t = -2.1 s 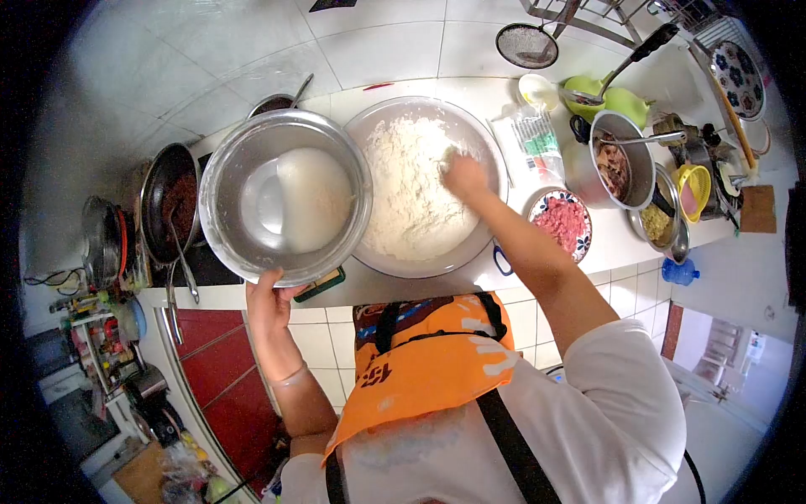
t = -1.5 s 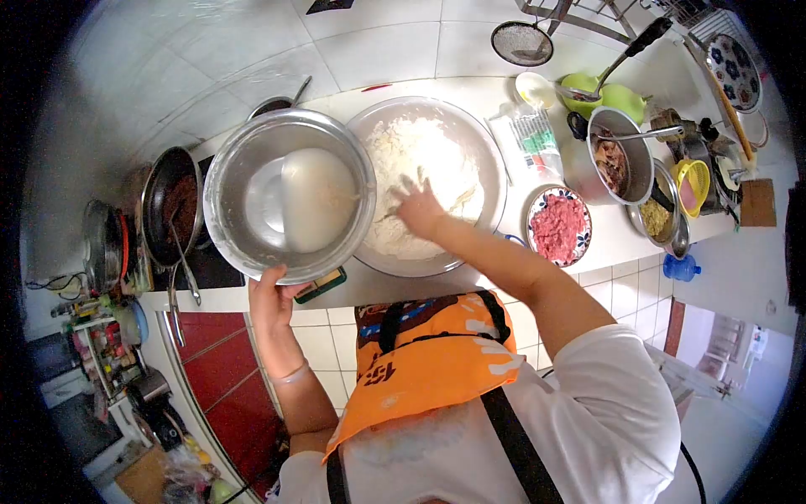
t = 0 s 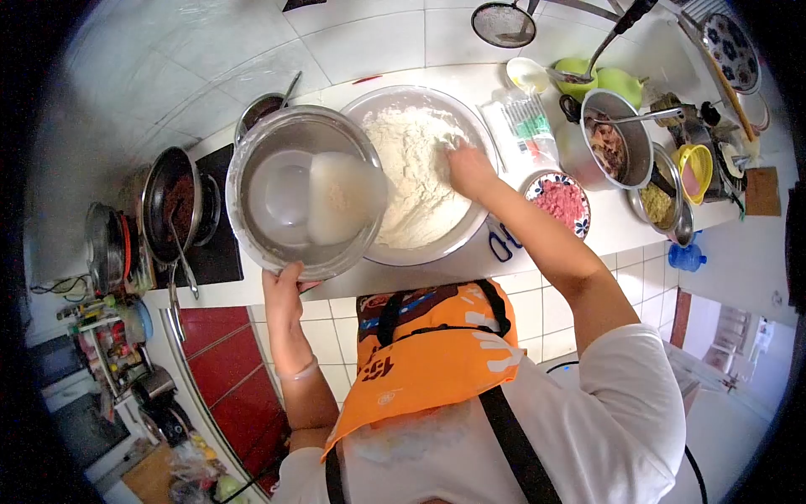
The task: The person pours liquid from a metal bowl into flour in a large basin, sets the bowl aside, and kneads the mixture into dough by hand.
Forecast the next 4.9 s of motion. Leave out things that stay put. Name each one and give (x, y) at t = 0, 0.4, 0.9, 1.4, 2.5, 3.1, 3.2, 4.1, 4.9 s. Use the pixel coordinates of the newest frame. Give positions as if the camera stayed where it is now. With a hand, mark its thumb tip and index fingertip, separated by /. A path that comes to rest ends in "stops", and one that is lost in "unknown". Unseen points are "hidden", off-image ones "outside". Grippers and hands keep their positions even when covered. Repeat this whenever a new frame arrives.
steel bowl: (306, 193) (290, 190) (276, 187) (277, 185) (275, 187) (288, 182) (291, 184) (289, 193) (275, 181)
left hand: (297, 262)/(291, 245) (284, 260)/(276, 241) (270, 256)/(263, 238) (268, 254)/(262, 237) (267, 252)/(262, 237) (277, 249)/(273, 233) (280, 251)/(276, 236) (278, 265)/(271, 249) (265, 249)/(261, 233)
right hand: (456, 167)/(452, 158) (448, 217)/(448, 201) (392, 215)/(387, 186) (414, 165)/(398, 155) (385, 189)/(385, 162) (405, 168)/(397, 165) (414, 156)/(406, 153) (439, 224)/(427, 196) (376, 220)/(355, 208)

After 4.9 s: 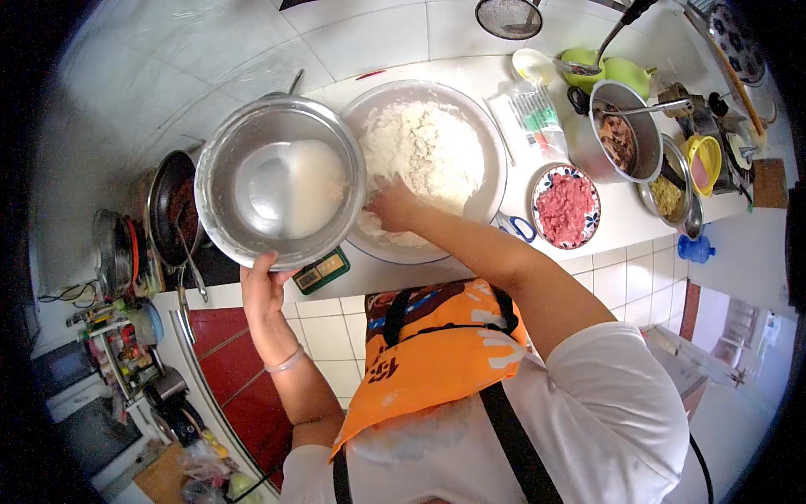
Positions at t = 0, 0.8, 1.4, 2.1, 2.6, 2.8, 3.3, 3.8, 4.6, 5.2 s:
steel bowl: (280, 183) (282, 184) (281, 182) (286, 178) (276, 189) (284, 187) (338, 187) (319, 187) (290, 182) (281, 183)
left hand: (271, 252)/(267, 236) (274, 254)/(269, 236) (271, 251)/(265, 236) (274, 248)/(270, 232) (268, 261)/(263, 243) (274, 259)/(270, 241) (314, 258)/(312, 243) (305, 258)/(298, 240) (278, 252)/(273, 236) (271, 251)/(266, 236)
right hand: (384, 219)/(362, 206) (376, 223)/(373, 203) (393, 189)/(383, 175) (418, 183)/(402, 173) (383, 179)/(390, 146) (372, 147)/(383, 120) (454, 138)/(457, 135) (445, 166)/(454, 148) (427, 180)/(426, 173) (395, 207)/(397, 188)

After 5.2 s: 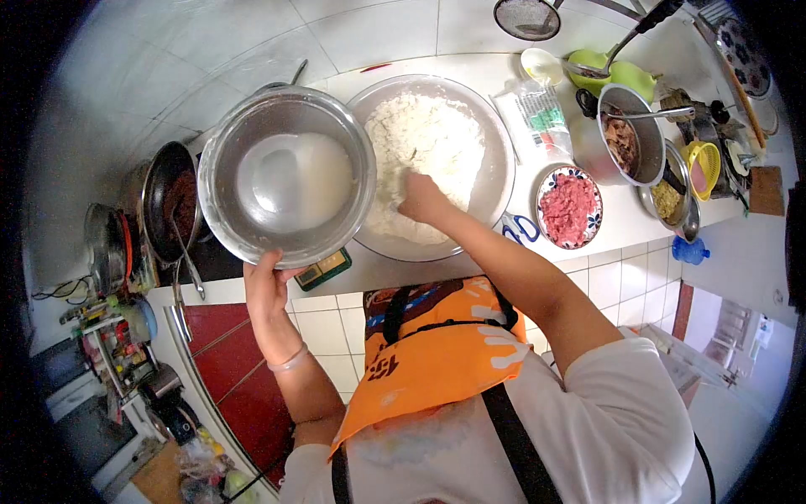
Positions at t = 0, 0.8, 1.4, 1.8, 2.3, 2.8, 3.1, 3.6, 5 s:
steel bowl: (286, 178) (291, 177) (296, 173) (295, 177) (300, 171) (292, 176) (292, 177) (291, 183) (313, 182)
left hand: (275, 250)/(269, 233) (279, 249)/(273, 232) (281, 247)/(276, 229) (281, 251)/(276, 233) (285, 246)/(277, 226) (280, 250)/(274, 233) (278, 250)/(273, 234) (279, 257)/(274, 239) (296, 261)/(290, 244)
right hand: (403, 204)/(405, 185) (438, 172)/(446, 141) (413, 208)/(403, 200) (445, 155)/(446, 127) (441, 184)/(443, 155) (386, 194)/(403, 176) (384, 206)/(377, 192) (445, 175)/(429, 161) (469, 183)/(469, 178)

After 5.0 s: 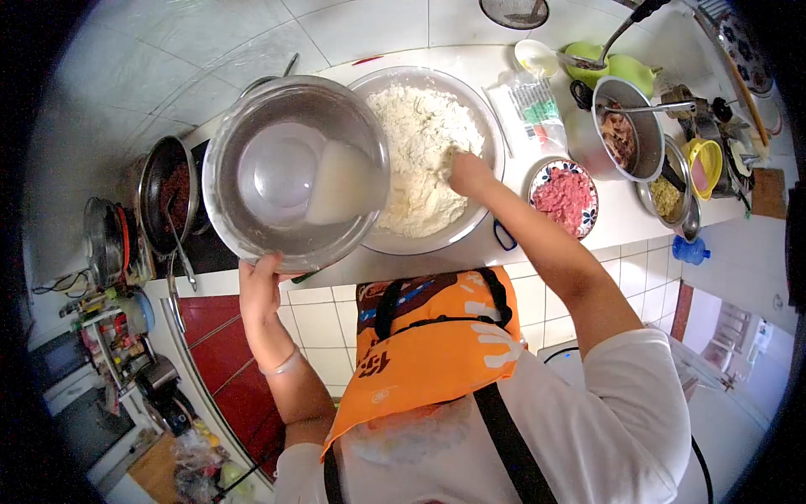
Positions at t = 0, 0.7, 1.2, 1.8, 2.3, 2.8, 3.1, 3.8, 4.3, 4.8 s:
steel bowl: (296, 174) (259, 171) (261, 170) (264, 163) (265, 166) (263, 173) (259, 174) (246, 181) (248, 180) (255, 169)
crumbly flour dough: (421, 159) (413, 155) (411, 158) (410, 154) (410, 157) (403, 157) (405, 153) stops
left hand: (278, 252)/(273, 236) (247, 244)/(245, 229) (250, 241)/(248, 226) (250, 234)/(249, 221) (254, 237)/(253, 222) (251, 245)/(250, 230) (251, 245)/(247, 227) (240, 252)/(237, 236) (240, 253)/(239, 236) (245, 242)/(246, 228)
right hand: (458, 175)/(458, 170) (371, 197)/(359, 182) (413, 153)/(413, 130) (392, 210)/(381, 202) (438, 212)/(429, 175) (402, 184)/(394, 162) (407, 234)/(395, 228) (410, 169)/(405, 158) (378, 200)/(365, 193) (389, 173)/(370, 162)

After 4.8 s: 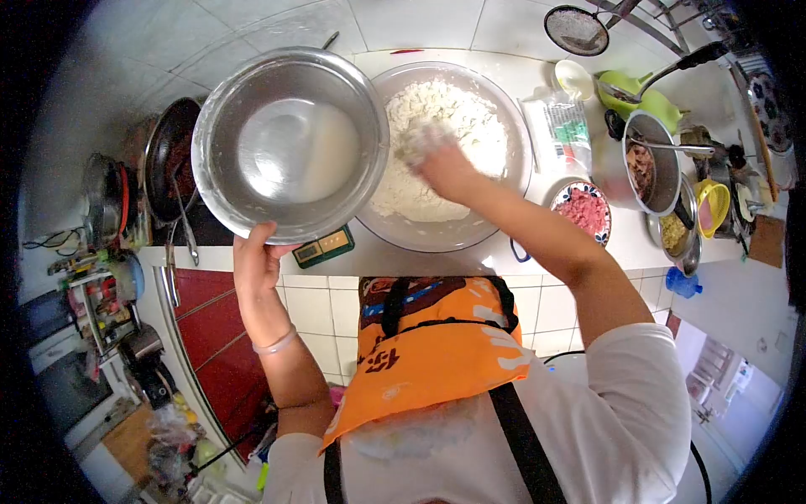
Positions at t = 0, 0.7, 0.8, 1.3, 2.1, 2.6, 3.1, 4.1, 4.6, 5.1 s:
steel bowl: (290, 146) (312, 153) (317, 155) (307, 154) (264, 139) (265, 140) (267, 140) (276, 135) stops
left hand: (269, 223)/(269, 207) (289, 229)/(287, 212) (294, 231)/(292, 214) (286, 233)/(278, 217) (246, 219)/(241, 204) (248, 216)/(244, 199) (248, 216)/(246, 201) (256, 214)/(254, 200) stops
right hand: (423, 171)/(405, 157) (491, 165)/(478, 159) (492, 171)/(476, 163) (481, 209)/(477, 203) (400, 167)/(389, 145) (395, 204)/(386, 189) (405, 152)/(389, 148) (432, 227)/(420, 216) (412, 158)/(397, 157) (440, 214)/(420, 210)

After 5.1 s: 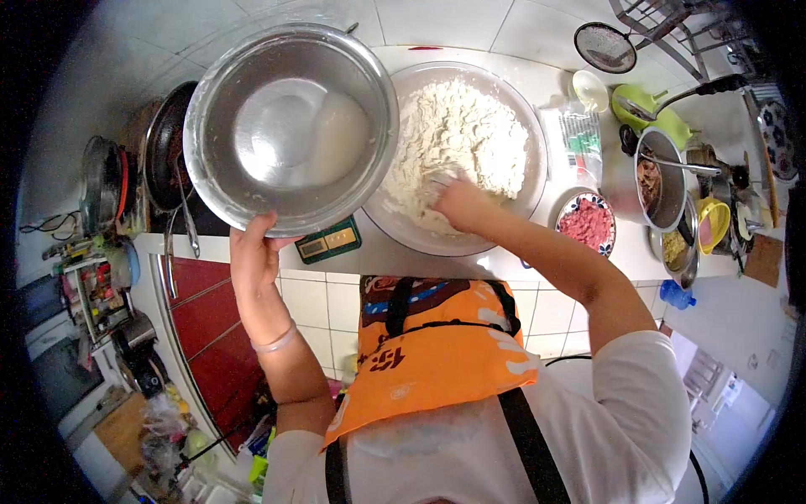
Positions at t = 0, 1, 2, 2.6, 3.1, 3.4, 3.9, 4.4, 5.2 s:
steel bowl: (291, 130) (306, 127) (378, 136) (317, 128) (308, 131) (313, 125) (307, 131) (309, 129) (342, 111)
large metal basin: (453, 159) (453, 159) (453, 159) (453, 159) (453, 159) (453, 159) (453, 159) (453, 159) (476, 174)
crumbly flour dough: (456, 151) (456, 149) (477, 150) (462, 142) (462, 142) (464, 142) (460, 140) (462, 137) (479, 163)
left hand: (269, 213)/(267, 196) (279, 208)/(277, 190) (342, 207)/(330, 180) (297, 208)/(293, 187) (287, 210)/(285, 191) (290, 203)/(289, 185) (288, 207)/(283, 191) (286, 210)/(282, 190) (309, 194)/(304, 170)
right hand: (453, 218)/(432, 211) (493, 202)/(474, 196) (514, 160)/(499, 139) (450, 188)/(455, 172) (407, 175)/(405, 157) (439, 212)/(437, 202) (456, 189)/(459, 179) (406, 180)/(406, 162) (466, 185)/(471, 163)

